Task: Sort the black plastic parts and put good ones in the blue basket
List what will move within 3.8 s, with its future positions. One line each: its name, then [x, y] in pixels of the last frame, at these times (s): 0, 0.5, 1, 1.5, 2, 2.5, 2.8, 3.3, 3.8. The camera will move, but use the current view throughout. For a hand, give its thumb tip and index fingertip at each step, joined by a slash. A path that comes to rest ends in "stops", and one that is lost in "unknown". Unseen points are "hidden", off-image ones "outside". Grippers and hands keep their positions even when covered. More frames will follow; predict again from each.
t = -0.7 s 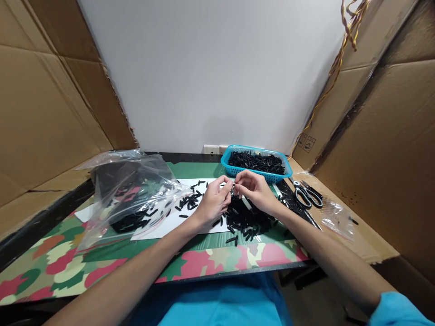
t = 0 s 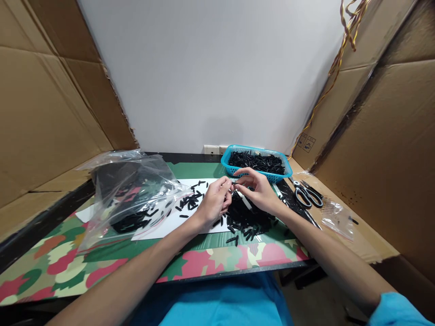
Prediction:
small black plastic part: [235, 183] [235, 183] [237, 183] [260, 166] hidden hidden hidden hidden hidden
handful of black plastic parts: hidden hidden hidden hidden [235, 201] [234, 201] [233, 202] [210, 200] [220, 177]
left hand: [234, 179]/[232, 190] [237, 181]/[233, 188] [239, 183]/[235, 189] [241, 198]/[245, 199] [239, 201]/[241, 205] [240, 200]/[241, 204] [242, 203]/[240, 204] [221, 180]/[220, 182] [226, 163]/[222, 164]
right hand: [234, 186]/[234, 177] [234, 183]/[235, 185] [238, 177]/[239, 184] [259, 168]/[258, 165] [235, 195]/[229, 178] [236, 195]/[229, 177] [234, 190]/[230, 175] [225, 213]/[218, 213] [236, 202]/[230, 206]

